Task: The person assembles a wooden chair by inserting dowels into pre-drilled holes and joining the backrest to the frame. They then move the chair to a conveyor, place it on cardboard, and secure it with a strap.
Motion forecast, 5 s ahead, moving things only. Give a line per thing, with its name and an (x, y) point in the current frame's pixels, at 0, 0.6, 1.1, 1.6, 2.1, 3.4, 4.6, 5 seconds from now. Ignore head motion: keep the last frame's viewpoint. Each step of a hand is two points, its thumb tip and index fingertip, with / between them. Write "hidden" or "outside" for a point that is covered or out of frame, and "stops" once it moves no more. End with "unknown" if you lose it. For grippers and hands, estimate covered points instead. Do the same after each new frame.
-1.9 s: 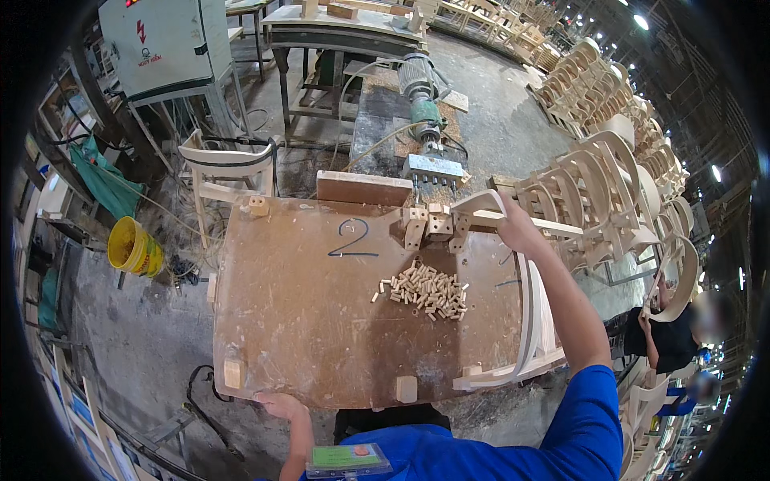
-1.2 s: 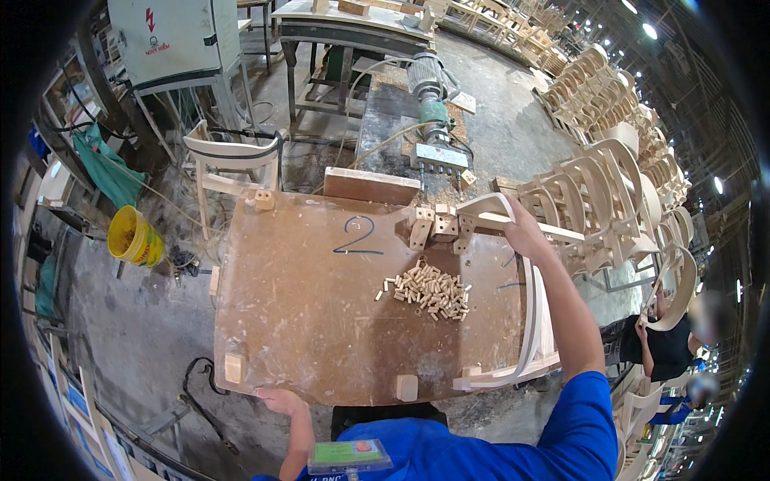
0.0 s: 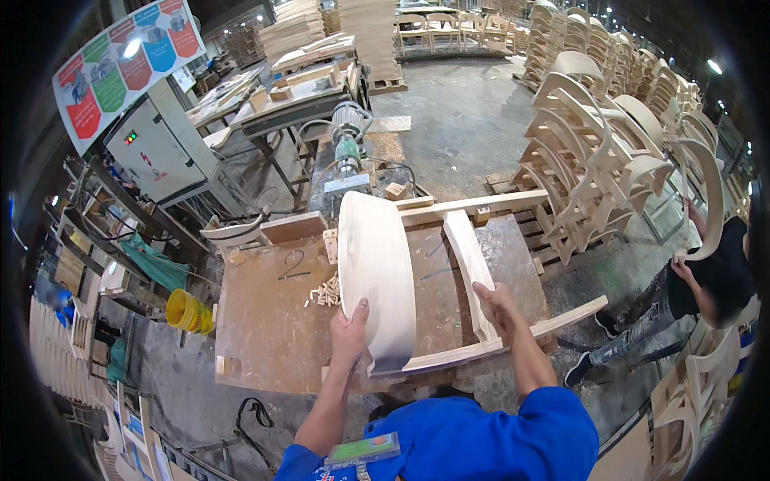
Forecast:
wooden chair back frame with curved backrest: (469, 267) (484, 266) (476, 263) (476, 262) (488, 254) (558, 320) (505, 327) (482, 296)
left hand: (365, 304)/(369, 303) (367, 303)/(369, 302) (369, 315)/(373, 315) (368, 314)/(370, 313) (371, 327)/(371, 324) (408, 346)/(405, 328) (352, 363)/(336, 341) (335, 371)/(321, 357)
right hand: (473, 283)/(477, 288) (483, 286)/(488, 288) (482, 288)/(485, 291) (483, 289)/(486, 293) (496, 284)/(497, 285) (591, 325)/(607, 309) (597, 319)/(625, 293) (570, 288)/(599, 261)

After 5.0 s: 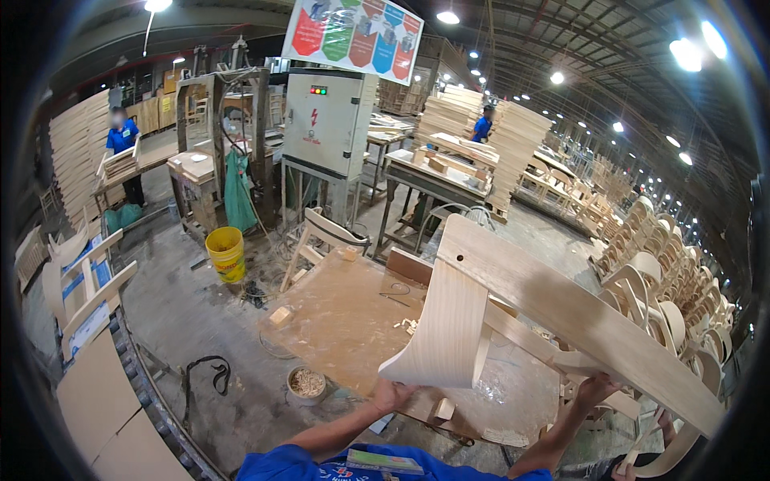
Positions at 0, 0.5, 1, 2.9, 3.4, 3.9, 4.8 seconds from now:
wooden chair back frame with curved backrest: (565, 355) (541, 317) (563, 247) (336, 248) (354, 253) (362, 260) hidden
left hand: (423, 379)/(415, 364) (400, 379)/(395, 369) (280, 322)/(266, 304) unknown
right hand: (605, 369)/(620, 365) (594, 323)/(609, 315) (625, 218)/(611, 193) (388, 238)/(361, 226) (358, 247)/(337, 255) (458, 266)/(459, 259) (512, 292)/(511, 280)

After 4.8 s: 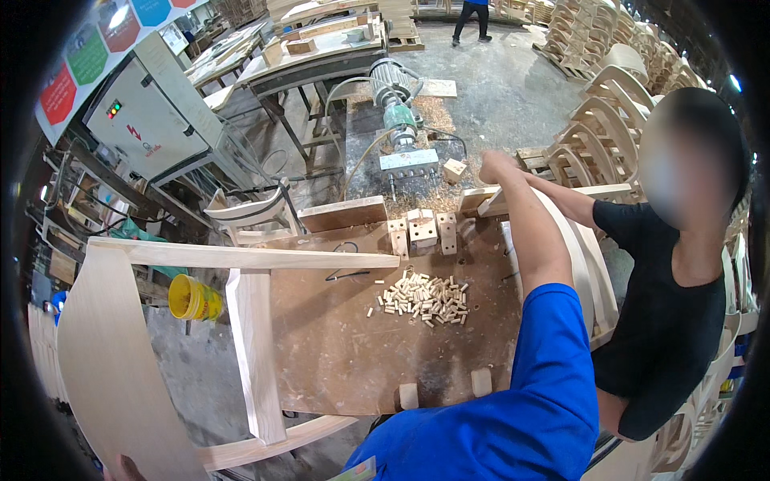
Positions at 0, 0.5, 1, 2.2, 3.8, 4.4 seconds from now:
right hand: (490, 171)/(478, 149) (480, 167)/(465, 142) (478, 177)/(475, 171) (474, 235)/(474, 236) (449, 160)/(451, 152) (470, 179)/(462, 155)

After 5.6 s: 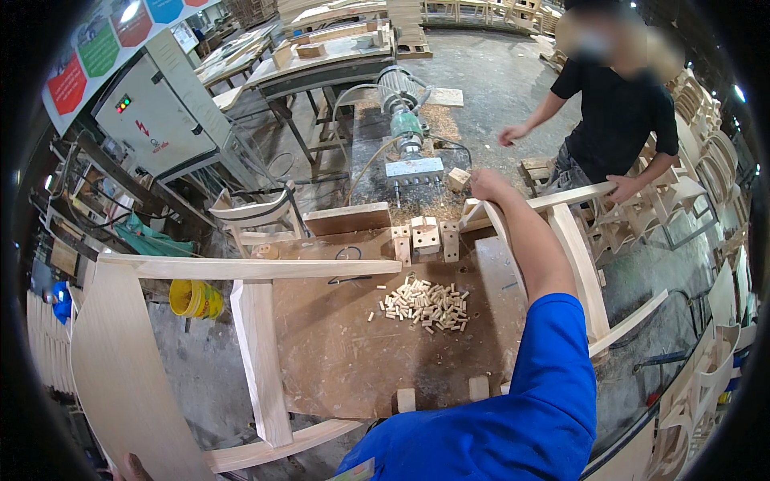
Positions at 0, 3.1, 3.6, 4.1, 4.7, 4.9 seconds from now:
wooden chair back frame with curved backrest: (261, 361) hidden hidden (270, 378) (220, 393) (205, 416)
right hand: (476, 189)/(474, 183) (423, 186)/(428, 180) (457, 199)/(454, 190) (436, 220)/(431, 210) (425, 290)/(423, 278) (407, 297)/(410, 286)

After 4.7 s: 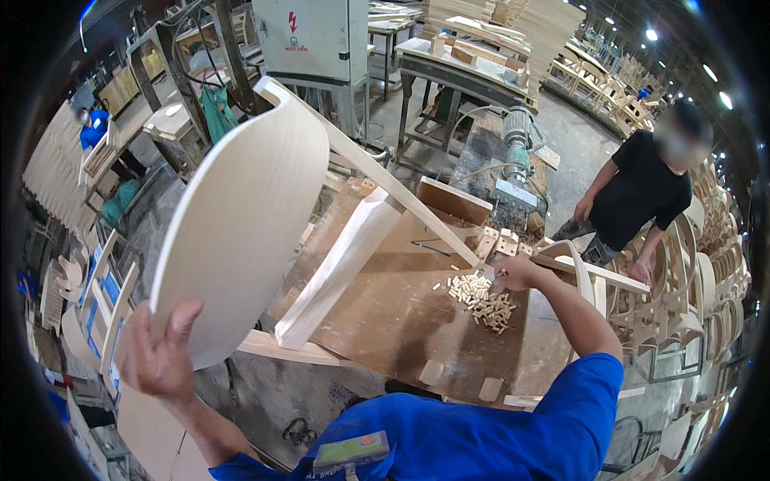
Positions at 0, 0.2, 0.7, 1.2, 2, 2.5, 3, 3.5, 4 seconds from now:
wooden chair back frame with curved backrest: (339, 265) (317, 277) (292, 315) (303, 311) (269, 338) (125, 353) (98, 229) (93, 170) (76, 148)
left hand: (185, 306)/(144, 305) (198, 306)/(159, 305) (138, 339)/(120, 341) (132, 367)/(120, 372) (167, 394)/(138, 395) unknown
right hand: (495, 284)/(495, 276) (479, 283)/(483, 277) (476, 277)/(476, 280) (475, 241)/(474, 245) (311, 300)/(316, 290) (208, 236)/(213, 211) (86, 163)/(101, 140) (98, 134)/(101, 130) (133, 120)/(137, 106)

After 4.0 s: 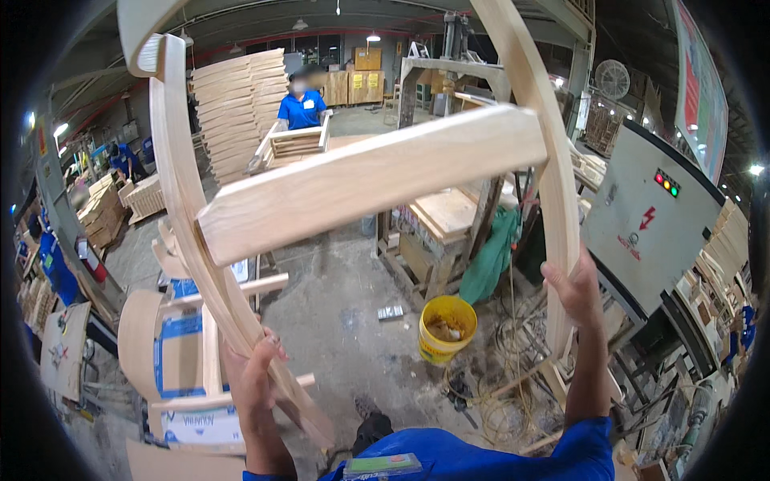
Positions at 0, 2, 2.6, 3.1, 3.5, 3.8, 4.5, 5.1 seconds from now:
wooden chair back frame with curved backrest: (373, 178) (436, 178) (450, 178) (454, 171) (456, 169) (455, 166) stops
left hand: (271, 340)/(258, 317) (387, 168)/(387, 170) (407, 172)/(406, 173) (418, 166)/(414, 167) (399, 167)/(398, 176) stops
right hand: (547, 269)/(557, 243) (444, 227)/(450, 232) (455, 215)/(462, 223) (462, 205)/(467, 213) (445, 212)/(446, 222) stops

